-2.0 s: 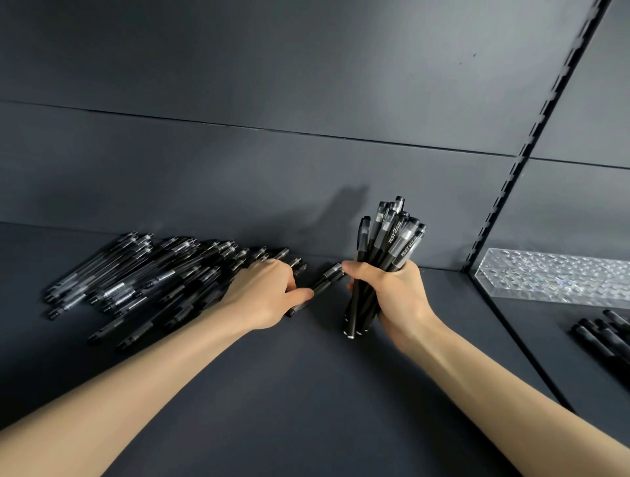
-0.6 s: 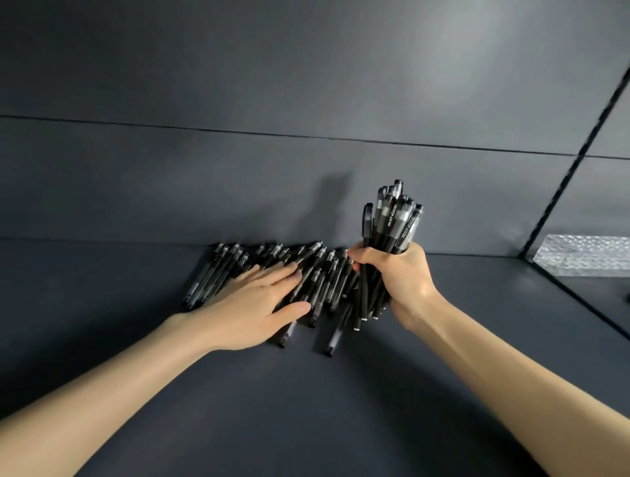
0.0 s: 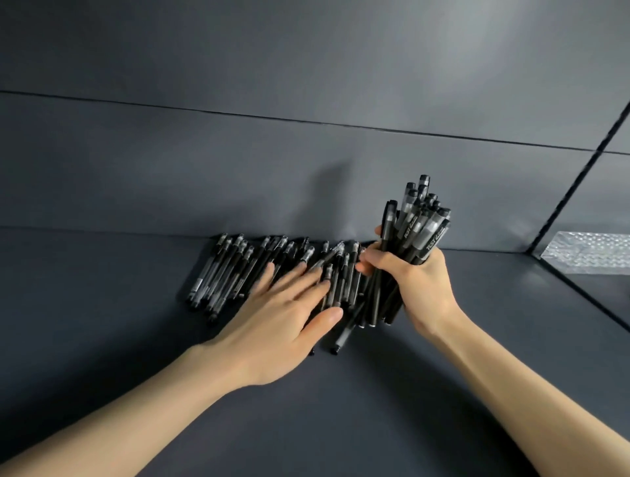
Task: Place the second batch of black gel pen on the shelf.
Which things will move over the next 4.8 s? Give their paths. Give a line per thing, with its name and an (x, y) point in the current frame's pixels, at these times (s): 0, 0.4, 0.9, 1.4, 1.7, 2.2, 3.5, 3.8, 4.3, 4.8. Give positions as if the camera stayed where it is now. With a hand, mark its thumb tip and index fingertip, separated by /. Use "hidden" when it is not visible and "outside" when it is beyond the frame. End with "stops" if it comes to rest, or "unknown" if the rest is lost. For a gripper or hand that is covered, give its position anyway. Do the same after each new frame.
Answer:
bundle of opaque black gel pens: (404, 251) (411, 248) (424, 252) (427, 252) (423, 253) (444, 248) (444, 270) (426, 281) (518, 332) outside
left hand: (336, 307)/(332, 268) (333, 312)/(325, 264) (304, 293)/(284, 253) (313, 285)/(297, 268) (330, 290)/(331, 267) (361, 283)/(366, 278) (399, 278)/(376, 313) (405, 246)/(396, 239) (575, 285)/(530, 213) outside
right hand: (364, 253)/(370, 245) (370, 255)/(374, 241) (383, 257)/(386, 244) (387, 259)/(393, 243) (379, 257)/(384, 250) (401, 263)/(406, 253) (401, 266)/(403, 262) (380, 298)/(387, 288) (454, 335)/(466, 328) outside

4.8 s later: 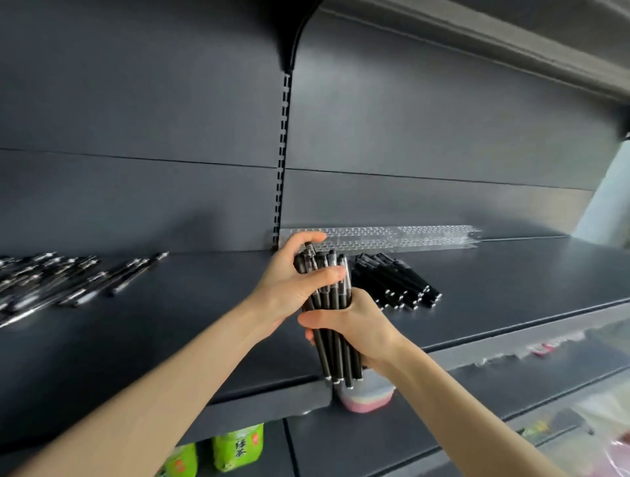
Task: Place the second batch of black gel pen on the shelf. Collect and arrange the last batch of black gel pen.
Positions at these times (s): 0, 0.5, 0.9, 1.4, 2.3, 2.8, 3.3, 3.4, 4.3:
bundle of opaque black gel pens: (330, 315) (392, 264) (391, 271) (391, 283) (371, 286) (375, 286) hidden hidden hidden
left hand: (347, 270)/(331, 237) (379, 232)/(369, 230) (377, 243)/(362, 235) (373, 251)/(356, 243) (377, 269)/(349, 252) (377, 263)/(353, 247) (301, 248)/(295, 250) (255, 262)/(252, 268) (4, 297)/outside
right hand: (299, 322)/(306, 315) (371, 264)/(371, 255) (370, 266)/(383, 262) (386, 253)/(385, 241) (370, 261)/(363, 254) (379, 257)/(374, 259) (327, 235)/(321, 238) (288, 244)/(285, 247) (63, 272)/(104, 264)

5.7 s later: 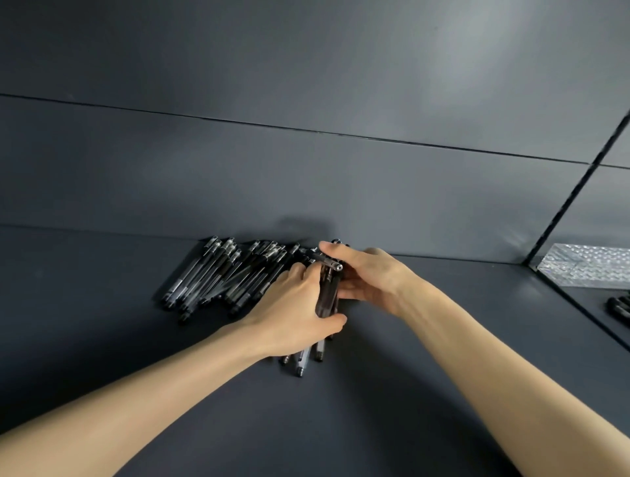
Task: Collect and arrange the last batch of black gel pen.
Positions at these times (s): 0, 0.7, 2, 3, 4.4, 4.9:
bundle of clear gel pens with black grips: (321, 303) (328, 273) (335, 257) (379, 255) (348, 287) outside
left hand: (348, 312)/(331, 266) (331, 306)/(316, 232) (354, 296)/(355, 275) (317, 286)/(316, 277) (381, 252)/(370, 225) outside
right hand: (316, 248)/(318, 263) (327, 253)/(318, 244) (302, 248)/(310, 219) (349, 251)/(360, 255) (313, 307)/(316, 296) (598, 393)/(613, 395)

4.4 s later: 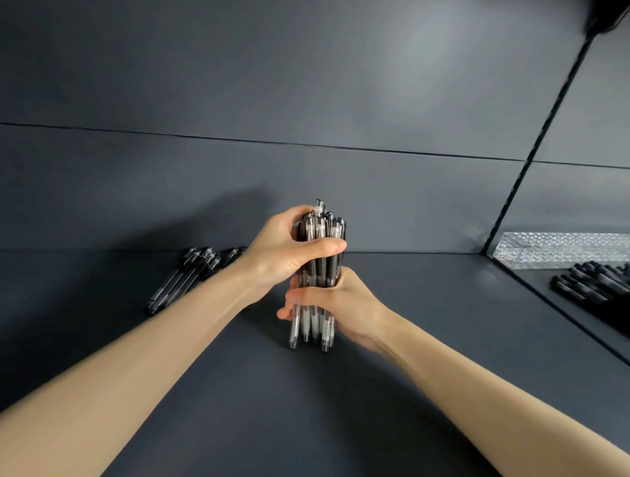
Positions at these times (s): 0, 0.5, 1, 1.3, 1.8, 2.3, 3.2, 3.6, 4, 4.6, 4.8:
bundle of clear gel pens with black grips: (317, 278) (622, 353) outside outside outside outside outside outside outside hidden hidden
left hand: (344, 244)/(335, 223) (600, 279)/(593, 249) outside outside outside outside outside outside outside (514, 306)/(488, 286) (371, 284)/(351, 268)
right hand: (288, 301)/(291, 291) (527, 347)/(539, 347) outside outside outside outside outside outside outside (529, 273)/(506, 275) (419, 258)/(407, 260)

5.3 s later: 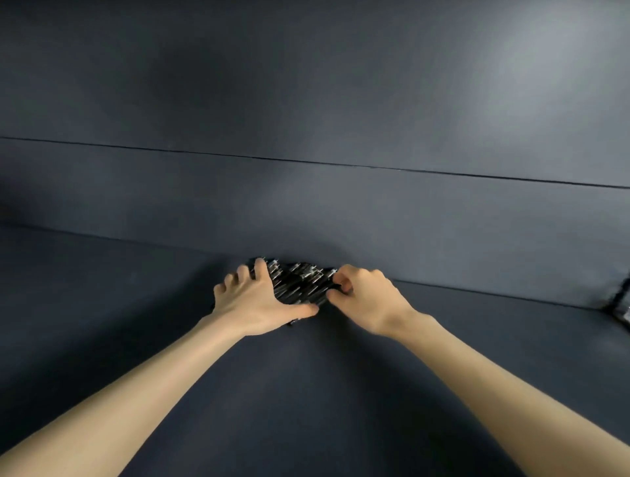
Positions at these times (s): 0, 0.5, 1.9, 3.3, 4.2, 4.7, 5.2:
bunch of clear gel pens with black grips: (287, 285) (296, 292) (303, 254) (300, 264) (295, 265) (300, 268) (294, 261)
single opaque black gel pen: hidden hidden hidden (319, 266) (323, 266) (318, 264) (308, 255)
left hand: (318, 306)/(261, 258) (310, 305)/(270, 268) (311, 275)/(311, 239) (305, 281)/(306, 262) (304, 280)/(312, 260) (309, 294)/(310, 268) (303, 282)/(305, 263)
right hand: (329, 287)/(333, 281) (329, 268)/(329, 265) (286, 241)/(285, 232) (313, 241)/(298, 241) (312, 248)/(313, 235) (302, 244)/(288, 235) (323, 229)/(317, 240)

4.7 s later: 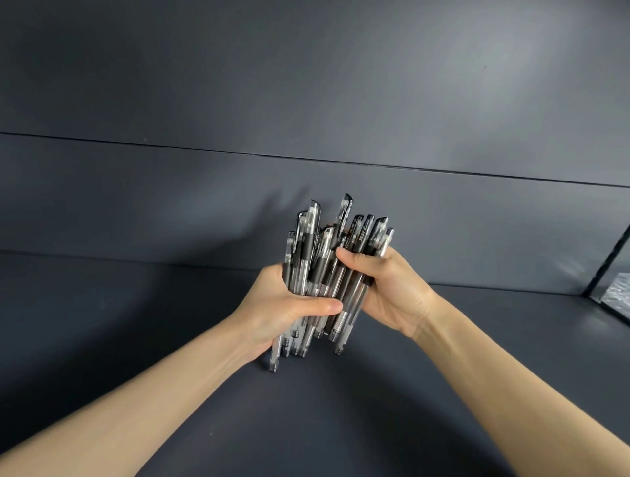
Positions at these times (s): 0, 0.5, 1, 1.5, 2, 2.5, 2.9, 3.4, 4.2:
bunch of clear gel pens with black grips: (313, 278) (304, 270) (292, 268) (294, 278) (334, 273) outside outside outside outside
single opaque black gel pen: (349, 273) (336, 264) (340, 270) (335, 279) (375, 282) outside outside outside hidden
pair of clear gel pens: (362, 285) (372, 280) (368, 278) (360, 281) (408, 289) outside outside outside outside
left hand: (343, 309)/(338, 279) (334, 295)/(333, 273) (321, 279)/(319, 270) (325, 288)/(330, 277) (367, 292)/(367, 279) outside outside outside outside
right hand: (332, 252)/(310, 243) (348, 234)/(341, 246) (329, 238)/(337, 251) (320, 251)/(336, 260) (365, 248)/(372, 258) outside outside outside outside

